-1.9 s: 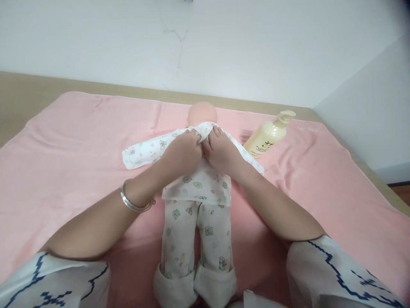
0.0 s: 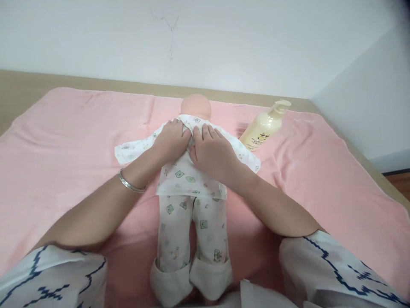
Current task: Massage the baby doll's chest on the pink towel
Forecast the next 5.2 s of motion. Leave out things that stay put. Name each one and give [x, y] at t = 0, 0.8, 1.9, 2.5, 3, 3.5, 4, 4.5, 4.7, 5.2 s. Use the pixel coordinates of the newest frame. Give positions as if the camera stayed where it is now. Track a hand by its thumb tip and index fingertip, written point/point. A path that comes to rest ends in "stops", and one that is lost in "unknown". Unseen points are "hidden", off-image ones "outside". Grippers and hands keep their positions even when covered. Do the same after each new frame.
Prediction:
left hand: [183, 130]/[185, 137] [189, 142]/[189, 151] [188, 139]/[188, 147] [191, 136]/[191, 137] [186, 134]/[188, 140] [185, 132]/[190, 139] [190, 138]/[190, 144] [188, 138]/[188, 143] [190, 141]/[191, 145] [192, 144]/[194, 147]
right hand: [193, 144]/[196, 127] [199, 130]/[204, 124] [199, 136]/[199, 137] [201, 136]/[200, 126] [198, 139]/[198, 128] [197, 145]/[199, 127] [198, 134]/[201, 119] [199, 138]/[201, 131] [199, 135]/[205, 124] unknown

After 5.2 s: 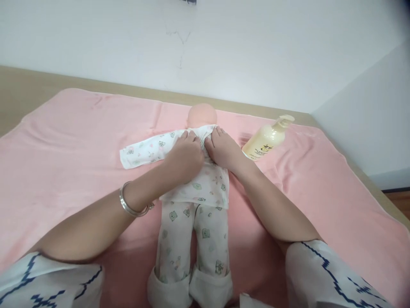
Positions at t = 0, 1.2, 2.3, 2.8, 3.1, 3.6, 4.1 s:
left hand: [197, 149]/[198, 153] [194, 142]/[194, 146] [189, 135]/[193, 141] [191, 140]/[193, 148] [192, 136]/[193, 134] [192, 136]/[193, 135] [191, 134]/[192, 143]

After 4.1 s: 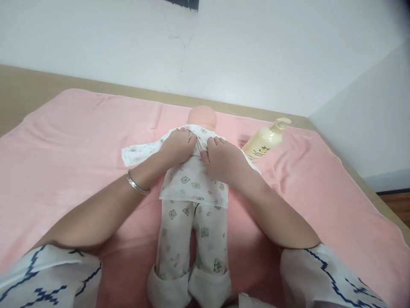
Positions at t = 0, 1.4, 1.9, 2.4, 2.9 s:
left hand: [192, 135]/[192, 144] [193, 150]/[193, 156] [192, 139]/[195, 141] [194, 142]/[195, 149] [191, 142]/[192, 149]
right hand: [206, 149]/[209, 148] [205, 139]/[207, 135] [203, 146]/[204, 139] [204, 142]/[206, 132] [202, 150]/[205, 139]

